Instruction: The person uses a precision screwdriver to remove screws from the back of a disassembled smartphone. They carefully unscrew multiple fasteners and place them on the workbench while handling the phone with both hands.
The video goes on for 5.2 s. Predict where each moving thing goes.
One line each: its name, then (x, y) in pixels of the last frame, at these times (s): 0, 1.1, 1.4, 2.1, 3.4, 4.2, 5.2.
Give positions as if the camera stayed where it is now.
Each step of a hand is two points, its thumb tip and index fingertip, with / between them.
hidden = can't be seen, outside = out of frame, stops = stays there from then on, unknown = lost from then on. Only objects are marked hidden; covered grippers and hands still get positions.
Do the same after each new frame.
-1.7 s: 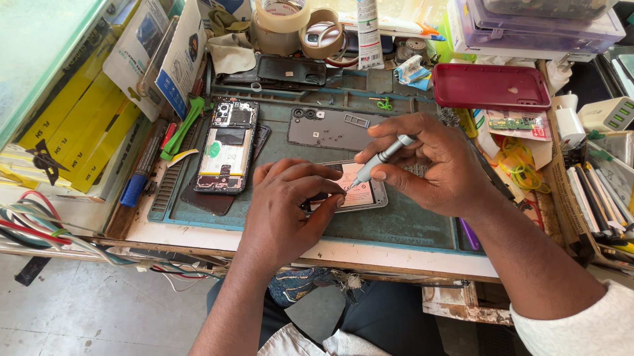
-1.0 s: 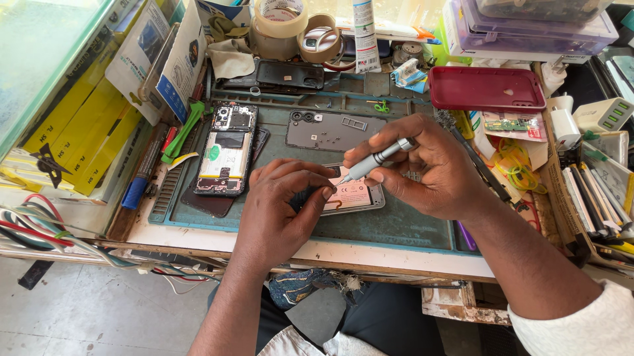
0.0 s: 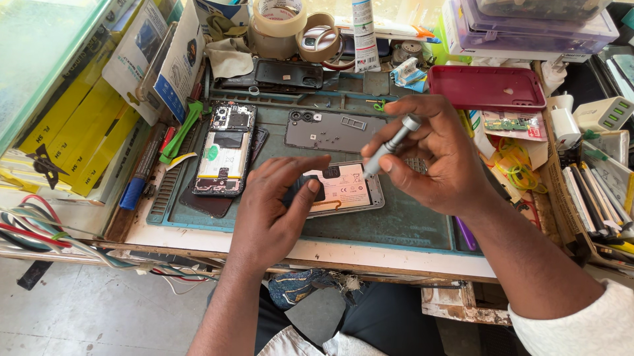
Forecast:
grey precision screwdriver: (390, 147) (390, 165) (388, 168) (393, 177) (394, 173) (395, 176) (397, 165)
left hand: (320, 181)/(327, 159) (328, 191)/(332, 171) stops
right hand: (385, 162)/(393, 114) (383, 186)/(367, 149) (381, 188)/(366, 155) (390, 194)/(381, 172) (381, 197)/(369, 159) (377, 201)/(373, 162) (388, 186)/(371, 143)

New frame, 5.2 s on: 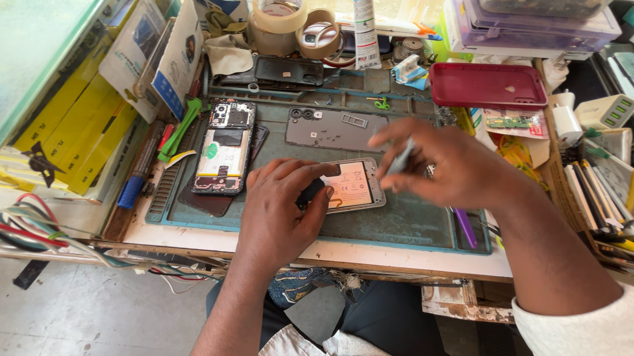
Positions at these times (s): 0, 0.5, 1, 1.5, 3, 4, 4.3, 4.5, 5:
grey precision screwdriver: (399, 162) (379, 130) (368, 136) (379, 136) (374, 153) (367, 161) (367, 160) (388, 155) (395, 163)
left hand: (326, 190)/(332, 169) (319, 176)/(314, 166) (327, 183)/(319, 167) (332, 181)/(323, 155) (326, 183)/(330, 175) (326, 189)/(331, 180) (328, 191)/(333, 184) (334, 195)/(334, 173) (326, 195)/(329, 177)
right hand: (390, 184)/(373, 140) (373, 138)/(374, 123) (364, 143)/(362, 134) (382, 142)/(386, 120) (375, 163)/(373, 143) (361, 173)/(358, 140) (365, 173)/(357, 137) (378, 165)/(371, 131) (387, 174)/(374, 144)

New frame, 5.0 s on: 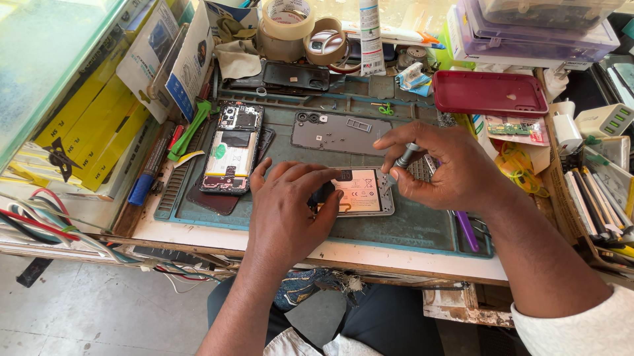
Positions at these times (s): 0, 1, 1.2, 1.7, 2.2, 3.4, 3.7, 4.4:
right hand: (393, 175)/(380, 145) (379, 185)/(370, 148) (383, 196)/(383, 157) (383, 185)/(379, 153) (386, 198)/(390, 156) (388, 185)/(377, 150) (381, 180)/(368, 144) (384, 187)/(384, 145)

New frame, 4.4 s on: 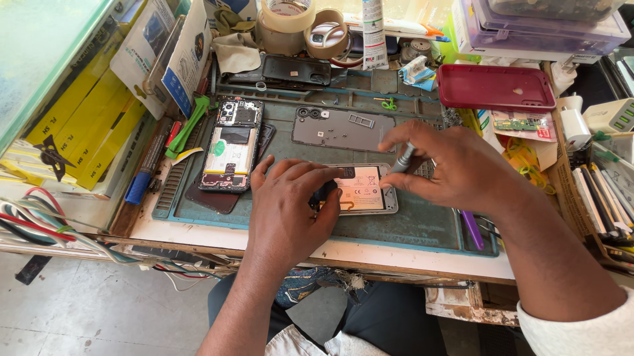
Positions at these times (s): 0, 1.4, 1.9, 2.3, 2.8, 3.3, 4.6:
grey precision screwdriver: (402, 161) (381, 149) (380, 159) (383, 153) (380, 158) (382, 156) (385, 151)
left hand: (331, 192)/(337, 175) (329, 182)/(322, 165) (324, 182)/(326, 178) (328, 178)/(327, 173) (327, 180)/(328, 177) (326, 177)/(329, 172) (327, 179)/(331, 180)
right hand: (385, 186)/(384, 144) (391, 154)/(394, 142) (387, 161)/(388, 152) (396, 155)/(395, 140) (392, 158)/(387, 145) (396, 158)/(394, 144) (395, 154)/(395, 131)

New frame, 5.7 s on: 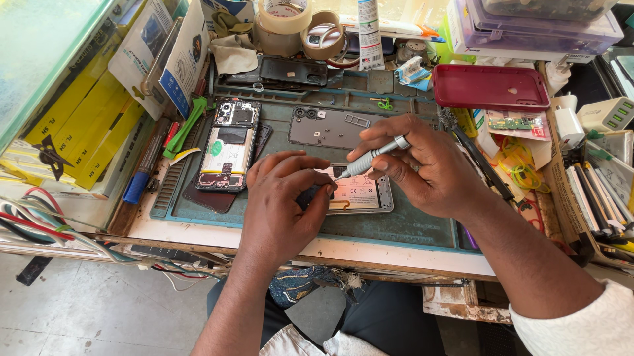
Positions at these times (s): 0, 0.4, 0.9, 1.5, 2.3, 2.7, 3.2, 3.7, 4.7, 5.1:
grey precision screwdriver: (372, 157) (371, 161) (371, 161) (372, 157) (402, 143) (399, 146) (395, 151) (405, 150) (397, 152) (396, 151)
left hand: (323, 188)/(329, 186) (329, 196)/(332, 191) (328, 197)/(336, 193) (327, 197)/(341, 172) (322, 195)/(335, 173) (321, 196)/(336, 173) (321, 194)/(336, 174) (322, 194)/(335, 173) (337, 196)/(337, 166) (361, 223)/(342, 167)
right hand: (377, 161)/(368, 137) (369, 170)/(360, 128) (371, 178)/(357, 126) (368, 173)/(362, 120) (392, 158)/(379, 113) (390, 161)/(373, 118) (388, 169)/(373, 130) (392, 172)/(392, 139) (375, 167)/(370, 133) (385, 171)/(378, 129)

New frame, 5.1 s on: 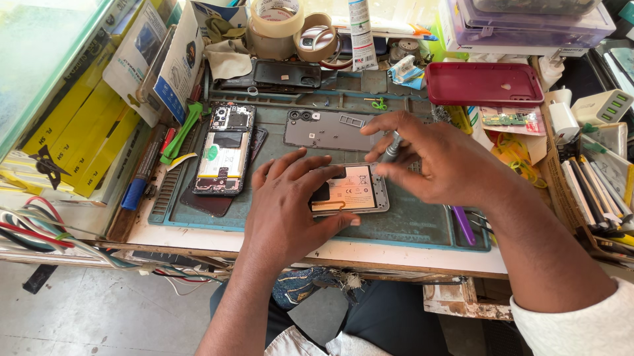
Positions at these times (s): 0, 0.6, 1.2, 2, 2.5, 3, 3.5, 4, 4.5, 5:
grey precision screwdriver: (390, 151) (387, 120) (370, 126) (358, 158) (358, 161) (361, 159) (361, 158) (368, 152) (349, 188) (348, 189)
opened smartphone with pinkish battery: (334, 190) (343, 191) (358, 200) stops
left hand: (357, 224)/(338, 169) (367, 225)/(352, 172) (352, 206)/(336, 165) (313, 180)/(311, 170) (308, 178)/(314, 176) (309, 180)/(315, 176) (309, 179)/(316, 171) (301, 174)/(306, 168) stops
right hand: (379, 172)/(371, 130) (383, 130)/(383, 103) (372, 135)/(372, 124) (366, 167)/(363, 153) (370, 170)/(363, 156) (372, 167)/(367, 152) (370, 164)/(365, 149) (371, 161)/(368, 128) (352, 197)/(332, 159) (350, 198)/(331, 163)

